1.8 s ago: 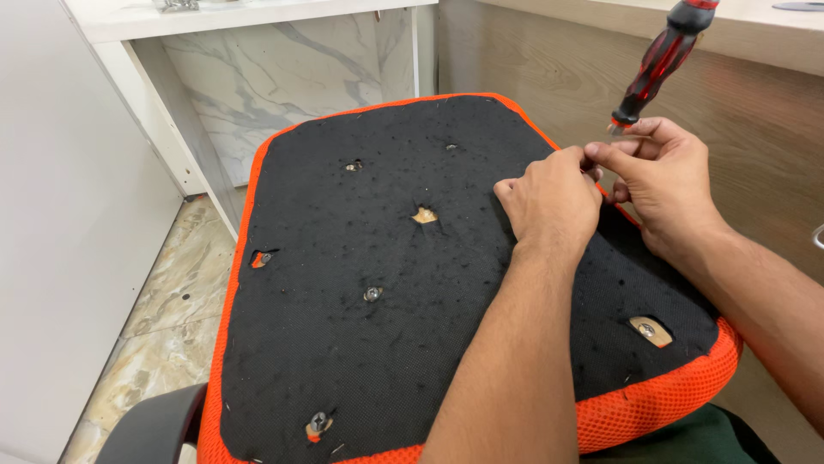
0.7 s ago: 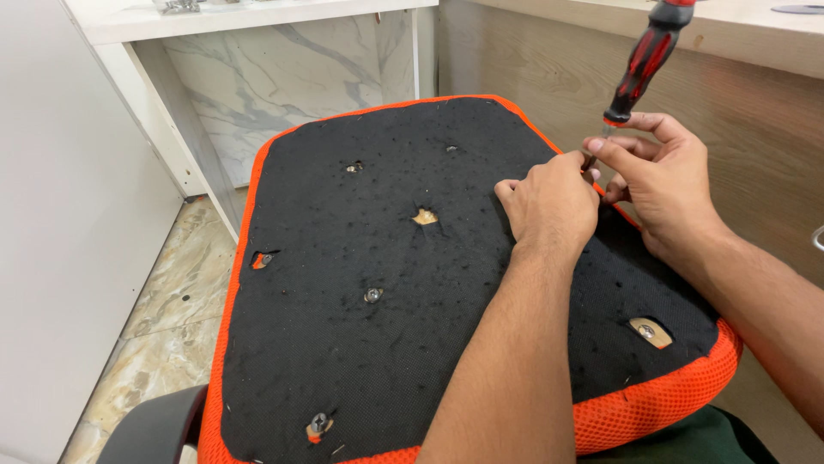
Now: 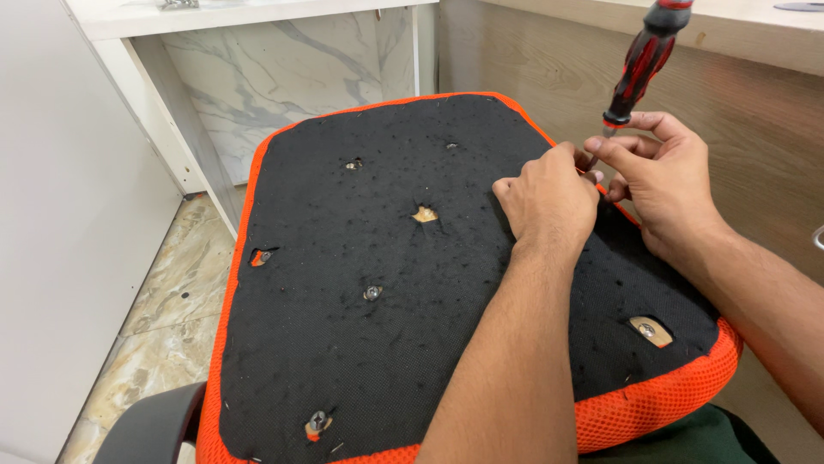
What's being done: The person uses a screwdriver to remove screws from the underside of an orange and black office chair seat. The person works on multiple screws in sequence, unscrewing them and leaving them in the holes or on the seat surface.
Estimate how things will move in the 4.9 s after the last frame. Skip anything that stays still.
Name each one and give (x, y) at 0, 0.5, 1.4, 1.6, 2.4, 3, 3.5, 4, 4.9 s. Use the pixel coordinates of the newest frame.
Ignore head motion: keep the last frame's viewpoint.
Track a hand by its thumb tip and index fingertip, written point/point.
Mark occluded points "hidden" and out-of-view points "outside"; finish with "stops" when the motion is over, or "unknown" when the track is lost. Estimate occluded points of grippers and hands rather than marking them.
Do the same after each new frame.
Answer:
red and black screwdriver: (633, 84) (654, 86) (633, 81) (628, 80) (634, 83) (628, 78) (635, 82) (647, 83) (639, 81)
left hand: (589, 176)/(581, 172) (586, 176)/(586, 172) (584, 172)/(591, 172) (591, 179)/(589, 182) (587, 181)/(588, 189) (588, 175)/(586, 181) stops
right hand: (596, 143)/(615, 125) (603, 140)/(619, 125) (600, 142)/(614, 128) (602, 142)/(617, 124) (600, 144)/(617, 128) (602, 140)/(617, 123) (597, 142)/(614, 120) (602, 141)/(618, 121) (603, 141)/(625, 111)

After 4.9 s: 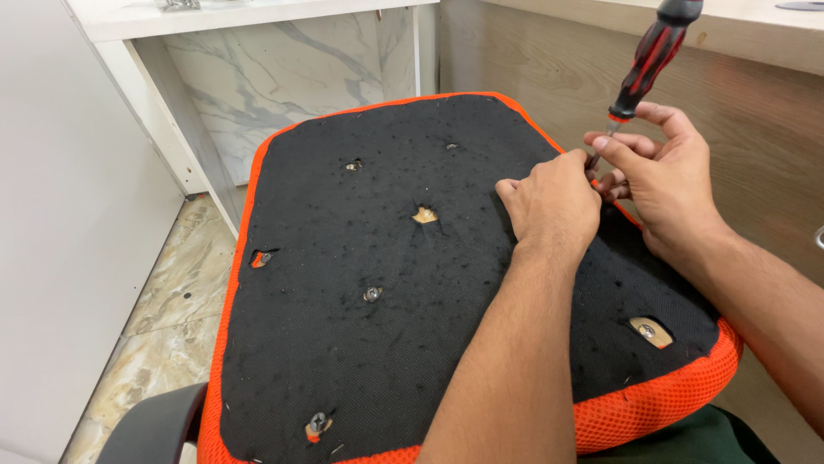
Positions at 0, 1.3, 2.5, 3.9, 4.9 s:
right hand: (603, 141)/(626, 111) (601, 142)/(626, 103) (603, 142)/(634, 110) (596, 144)/(617, 120) (595, 147)/(613, 127)

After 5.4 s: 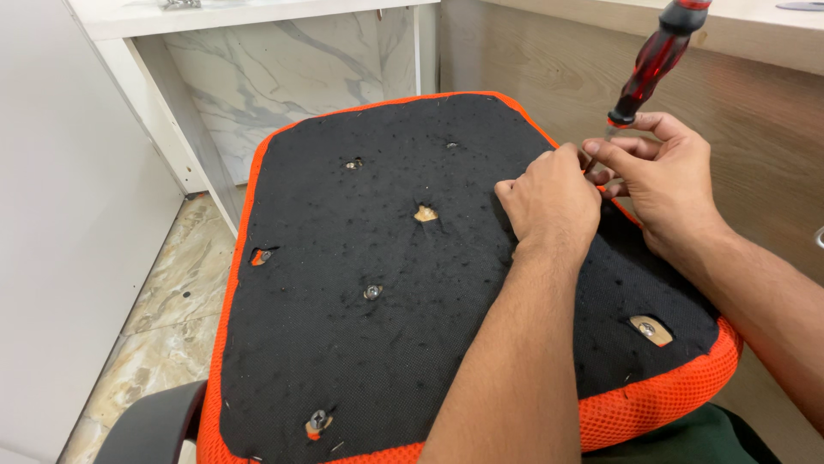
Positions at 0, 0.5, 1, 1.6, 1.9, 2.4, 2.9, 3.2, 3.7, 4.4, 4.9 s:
red and black screwdriver: (641, 85) (638, 85) (643, 83) (621, 80) (640, 82) (631, 81) (624, 80) (630, 83) (630, 84) (640, 87) (640, 85)
left hand: (592, 174)/(580, 173) (591, 175)/(584, 176) (584, 179)/(590, 178) (588, 184)/(593, 175) (585, 182)/(588, 178) (593, 188)/(593, 177) (588, 182)/(590, 179) (584, 186)/(587, 184) (590, 191)/(584, 182) (587, 181)/(585, 178) (585, 185)/(585, 183)
right hand: (593, 146)/(612, 127) (594, 146)/(617, 124) (594, 147)/(617, 124) (595, 147)/(612, 122) (594, 148)/(614, 126) (596, 145)/(615, 122) (599, 146)/(617, 114) (593, 147)/(614, 119) (598, 143)/(623, 114) stops

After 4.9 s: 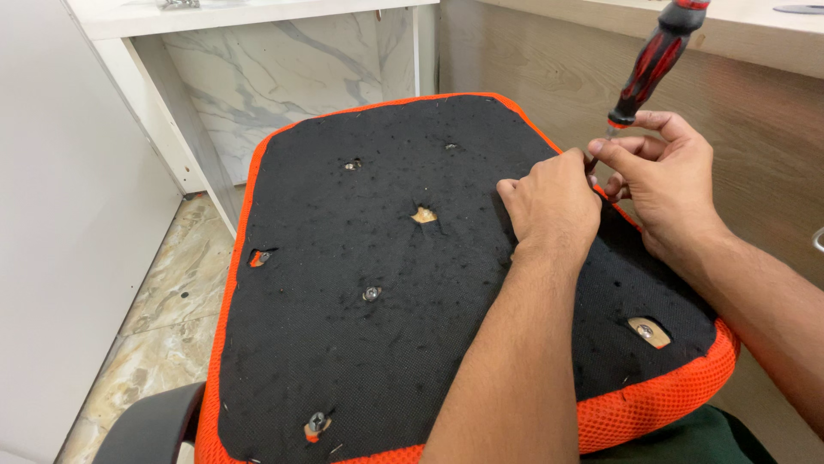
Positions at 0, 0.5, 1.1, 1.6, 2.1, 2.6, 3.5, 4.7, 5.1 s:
red and black screwdriver: (640, 86) (638, 83) (626, 81) (623, 82) (627, 81) (630, 85) (639, 89) (622, 80) (628, 81)
left hand: (585, 186)/(585, 184) (587, 187)/(585, 182) (589, 190)/(588, 176) (596, 193)/(586, 172) (591, 188)/(583, 177) (589, 186)/(585, 180) (591, 177)/(588, 182) (606, 185)/(586, 172) (608, 187)/(588, 181)

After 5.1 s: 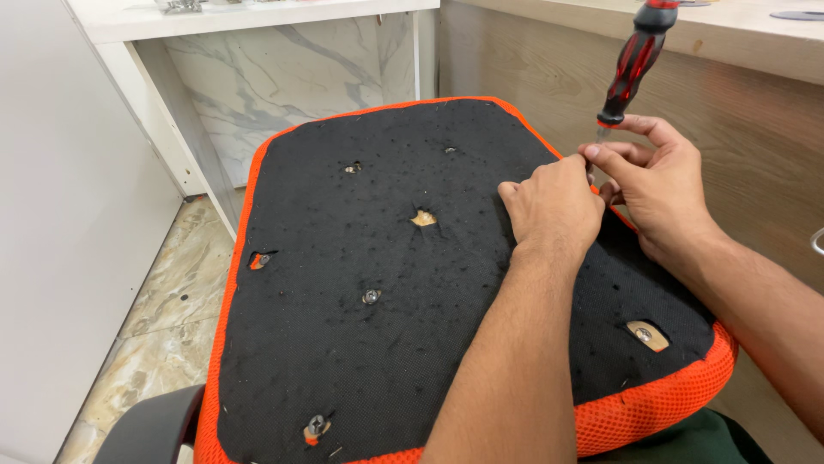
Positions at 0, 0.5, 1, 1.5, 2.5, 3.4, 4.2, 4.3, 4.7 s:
red and black screwdriver: (624, 88) (630, 89) (643, 93) (638, 91) (624, 91) (642, 92) (617, 90) (616, 91) (641, 93)
left hand: (606, 192)/(585, 186) (588, 186)/(585, 185) (585, 184)/(587, 189) (586, 185)/(586, 186) (586, 189)/(581, 187) (588, 197)/(585, 192) (586, 184)/(583, 179) stops

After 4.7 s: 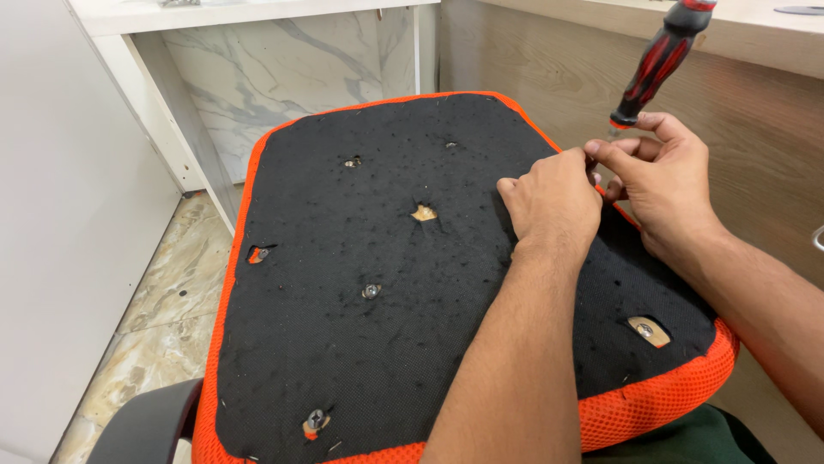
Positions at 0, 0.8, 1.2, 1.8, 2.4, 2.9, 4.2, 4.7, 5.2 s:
red and black screwdriver: (644, 88) (630, 83) (629, 86) (646, 85) (698, 138) (708, 142) (684, 138) stops
left hand: (586, 183)/(587, 185) (607, 185)/(585, 181) (602, 185)/(585, 187) (594, 185)/(587, 185) (578, 187)/(582, 190) (577, 183)/(586, 179) (582, 199)/(582, 193) (588, 196)/(592, 188) (598, 218)/(589, 201)
right hand: (595, 146)/(617, 122) (596, 145)/(612, 121) (593, 148)/(613, 118) (599, 144)/(615, 125) (612, 133)/(621, 123) (636, 122)/(637, 132) (664, 108)/(631, 137) (665, 106)/(629, 137) (672, 101)/(629, 137)

